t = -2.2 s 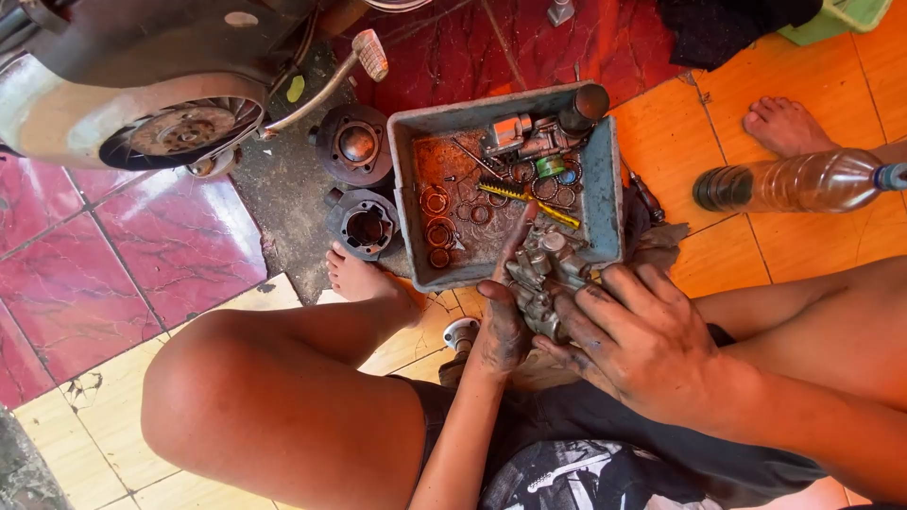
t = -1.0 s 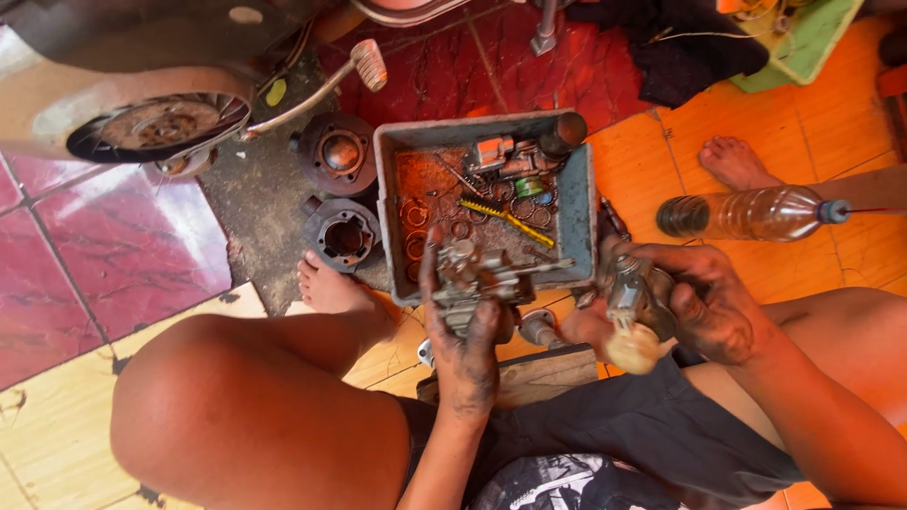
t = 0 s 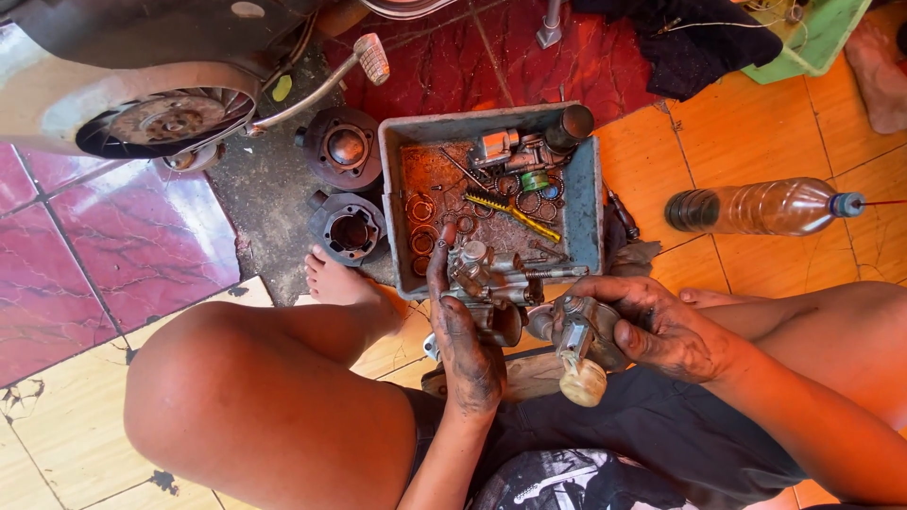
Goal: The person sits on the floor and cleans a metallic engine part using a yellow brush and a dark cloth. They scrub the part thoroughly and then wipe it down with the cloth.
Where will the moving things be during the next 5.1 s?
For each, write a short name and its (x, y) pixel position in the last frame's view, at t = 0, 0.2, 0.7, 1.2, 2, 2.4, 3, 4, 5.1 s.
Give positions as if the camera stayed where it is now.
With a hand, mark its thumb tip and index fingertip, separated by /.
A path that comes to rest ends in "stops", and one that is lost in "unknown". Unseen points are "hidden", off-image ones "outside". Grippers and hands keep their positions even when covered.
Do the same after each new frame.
grey metal carburetor body: (490, 288) (490, 286) (495, 283) (493, 277) (499, 303) (507, 298) (490, 288) (489, 290) (517, 280)
carburetor float bowl with cream plastic piece: (585, 343) (571, 343) (565, 352) (563, 349) (590, 396) (541, 375) (520, 323) (506, 326) (520, 316)
left hand: (433, 299)/(439, 224) (499, 303)/(443, 224) (548, 307)/(463, 226) (525, 299)/(458, 223) (435, 287)/(495, 229) (453, 283)/(490, 225) (449, 300)/(446, 241) (453, 307)/(443, 231) (482, 274)/(490, 221)
right hand: (613, 335)/(564, 296) (595, 326)/(552, 290) (591, 326)/(540, 302) (583, 323)/(526, 289) (619, 430)/(583, 345) (548, 407)/(552, 353) (519, 350)/(537, 289) (510, 357)/(512, 295) (602, 373)/(582, 350)

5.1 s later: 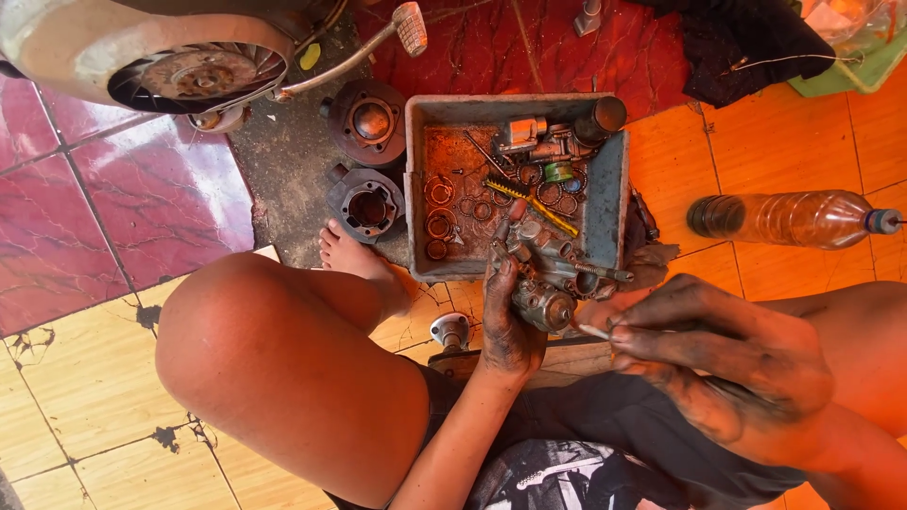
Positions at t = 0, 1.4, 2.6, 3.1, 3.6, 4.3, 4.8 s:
grey metal carburetor body: (546, 269) (534, 269) (537, 266) (556, 265) (517, 256) (289, 315) (385, 281)
carburetor float bowl with cream plastic piece: (546, 306) (556, 302) (560, 294) (560, 300) (512, 274) (238, 387) (337, 324)
small thin metal hand tool: (612, 337) (586, 294) (588, 307) (588, 302) (677, 206) (566, 246) (565, 246)
left hand: (511, 260)/(521, 208) (509, 256)/(492, 203) (540, 292)/(508, 221) (521, 264)/(532, 211) (492, 235)/(518, 203) (114, 386)/(267, 212) (288, 324)/(374, 221)
right hand: (640, 369)/(619, 344) (584, 293)/(581, 302) (590, 308)/(605, 340) (591, 312)/(593, 322) (677, 215)/(676, 205) (572, 271)/(576, 264) (575, 273)/(582, 271)

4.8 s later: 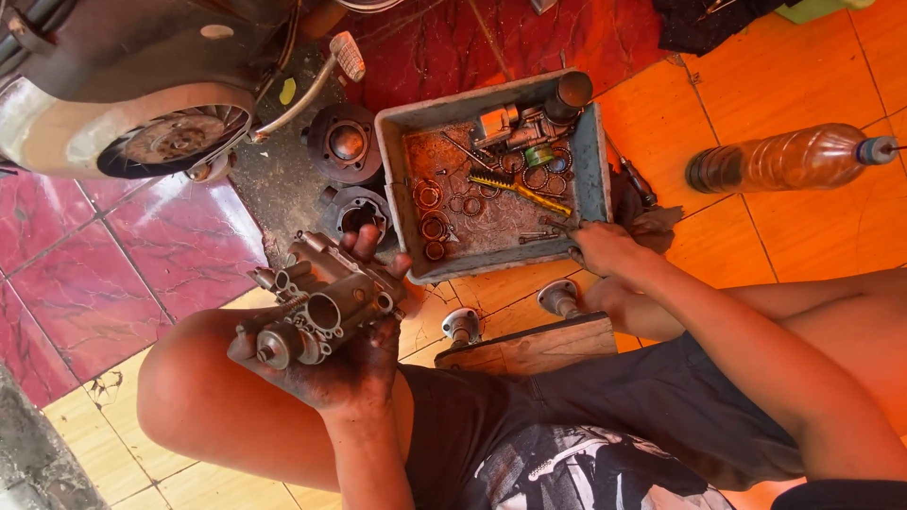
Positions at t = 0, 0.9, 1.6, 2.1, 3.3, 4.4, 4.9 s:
grey metal carburetor body: (323, 297) (413, 251) (493, 228) (498, 220) (436, 154) (429, 142) (429, 142)
carburetor float bowl with cream plastic piece: (282, 341) (390, 257) hidden hidden hidden hidden hidden
silver intake manifold with square flange: (497, 125) (497, 125) (497, 125) (497, 125) (497, 125) (492, 123) (483, 150)
left hand: (236, 347)/(306, 247) (362, 235)/(405, 213) (470, 206)/(487, 209) (475, 208)/(485, 212) (434, 211)/(432, 222) (461, 218)/(456, 223) (448, 179)/(448, 187)
right hand: (571, 251)/(580, 248) (524, 199)/(519, 185) (483, 250)/(502, 218) (492, 236)/(510, 210) (432, 185)/(446, 139) (462, 150)/(492, 98) (485, 146)/(496, 120)

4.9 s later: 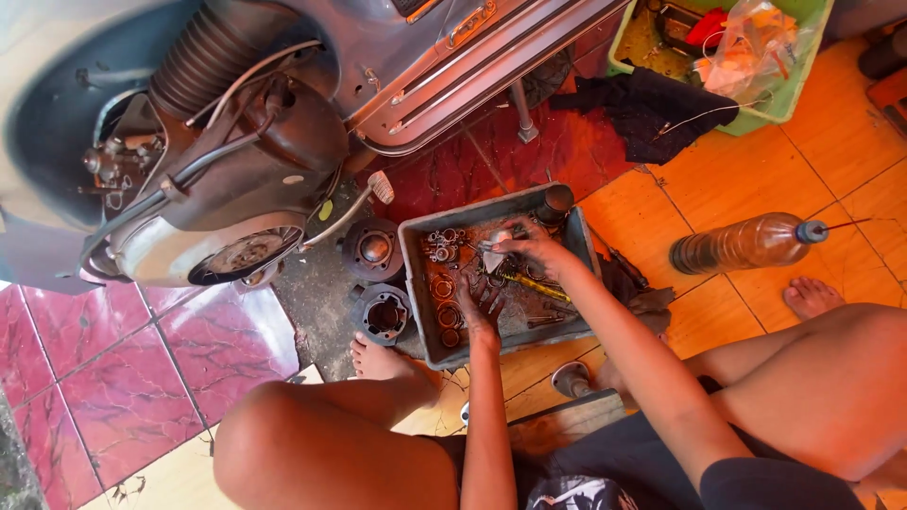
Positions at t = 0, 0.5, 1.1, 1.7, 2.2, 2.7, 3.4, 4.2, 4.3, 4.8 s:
silver intake manifold with square flange: (493, 251) (502, 285) (439, 294) (451, 335) (456, 360) (506, 339) (484, 295) (426, 305) (429, 298) (420, 299)
yellow brush: (537, 286) (537, 286) (537, 286) (537, 286) (537, 286) (537, 286) (537, 286) (537, 286) (537, 286) (510, 269)
dark greasy cloth: (638, 295) (638, 295) (636, 314) (649, 241) (638, 255) (599, 274) (578, 263) (632, 290) stops
left hand: (464, 277)/(464, 283) (466, 266)/(507, 258) (385, 272)/(438, 262) (389, 360)/(462, 280) (408, 381)/(465, 306) (483, 373)/(482, 274) (448, 309)/(481, 289) (395, 319)/(432, 278) (399, 315)/(441, 268) (381, 309)/(400, 284)
right hand: (494, 248)/(502, 227) (566, 196)/(568, 185) (608, 278)/(612, 273) (694, 289)/(714, 229) (676, 243)/(691, 230) (556, 397)/(578, 265) (603, 270)/(589, 248) (605, 304)/(601, 298) (557, 298)/(557, 280) (541, 301)/(542, 288)

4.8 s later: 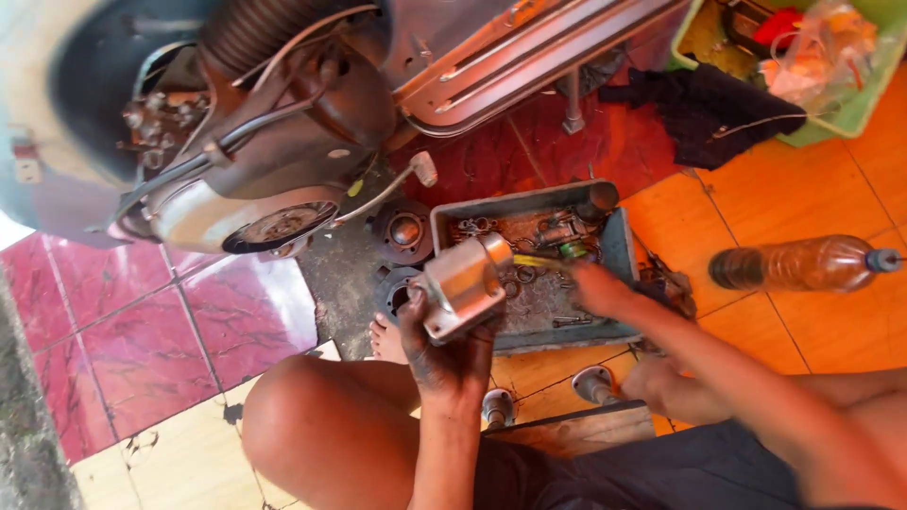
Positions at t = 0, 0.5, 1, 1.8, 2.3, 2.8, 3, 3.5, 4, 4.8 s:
silver intake manifold with square flange: (463, 286) (476, 304) (477, 305) (478, 309) (500, 295) (491, 294) (482, 290) (480, 316) (473, 309) (511, 330)
yellow brush: (546, 262) (566, 297) (536, 390) (604, 237) (551, 310) (555, 299) (553, 287) (553, 351) (603, 261) (586, 311)
left hand: (422, 292)/(440, 267) (430, 300)/(458, 256) (429, 303)/(473, 255) (435, 301)/(473, 269) (468, 284)/(487, 269) (460, 291)/(483, 255) (453, 294)/(470, 253) (436, 310)/(484, 270) (431, 310)/(469, 258) (533, 383)/(479, 310)
right hand: (569, 297)/(570, 284) (618, 294)/(625, 277) (575, 365)/(601, 337) (639, 227)/(661, 229) (573, 304)/(596, 312) (603, 305)/(609, 300) (584, 277)/(608, 286) (584, 310)/(587, 312) (613, 254)/(613, 240) (619, 303)/(625, 304)

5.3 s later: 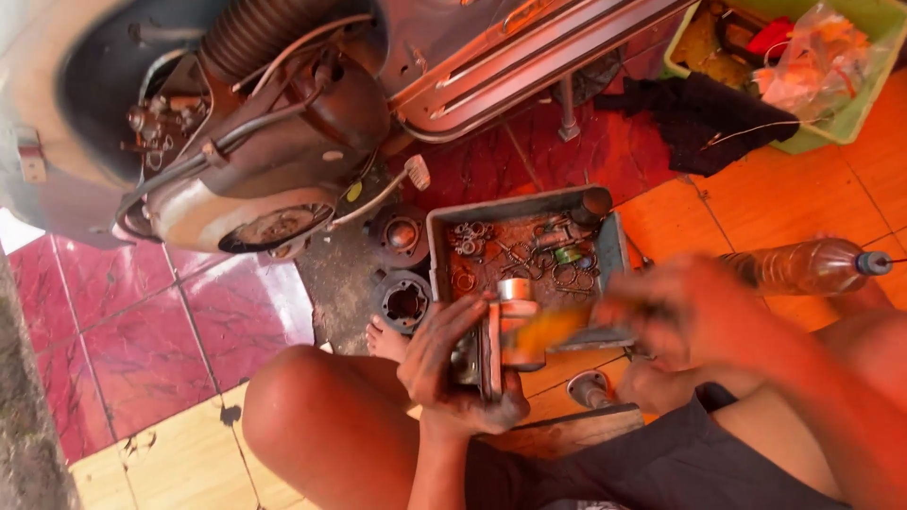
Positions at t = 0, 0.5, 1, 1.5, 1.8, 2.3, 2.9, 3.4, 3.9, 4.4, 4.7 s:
silver intake manifold with square flange: (507, 337) (510, 362) (533, 365) (520, 379) (521, 384) (516, 361) (494, 355) (465, 310) (462, 284) (471, 256) (471, 266)
yellow brush: (567, 323) (576, 342) (577, 276) (557, 358) (566, 328) (562, 344) (579, 287) (561, 264) (526, 337) (531, 281) (500, 305)
left hand: (506, 372)/(485, 305) (515, 396)/(503, 322) (534, 412)/(478, 357) (506, 411)/(466, 348) (499, 400)/(469, 345) (497, 374)/(471, 322) (460, 367)/(444, 318) (425, 319)/(448, 257) (429, 303)/(441, 284) (427, 282)/(426, 227) (409, 285)/(431, 232)
right hand: (610, 314)/(598, 323) (630, 335)/(621, 336) (607, 281)/(606, 251) (617, 335)/(599, 349) (599, 314)/(591, 320) (591, 332)/(586, 325) (610, 280)/(614, 296) (597, 263)/(616, 266) (591, 361)/(589, 313) (569, 285)/(567, 272) (532, 320)/(538, 341)

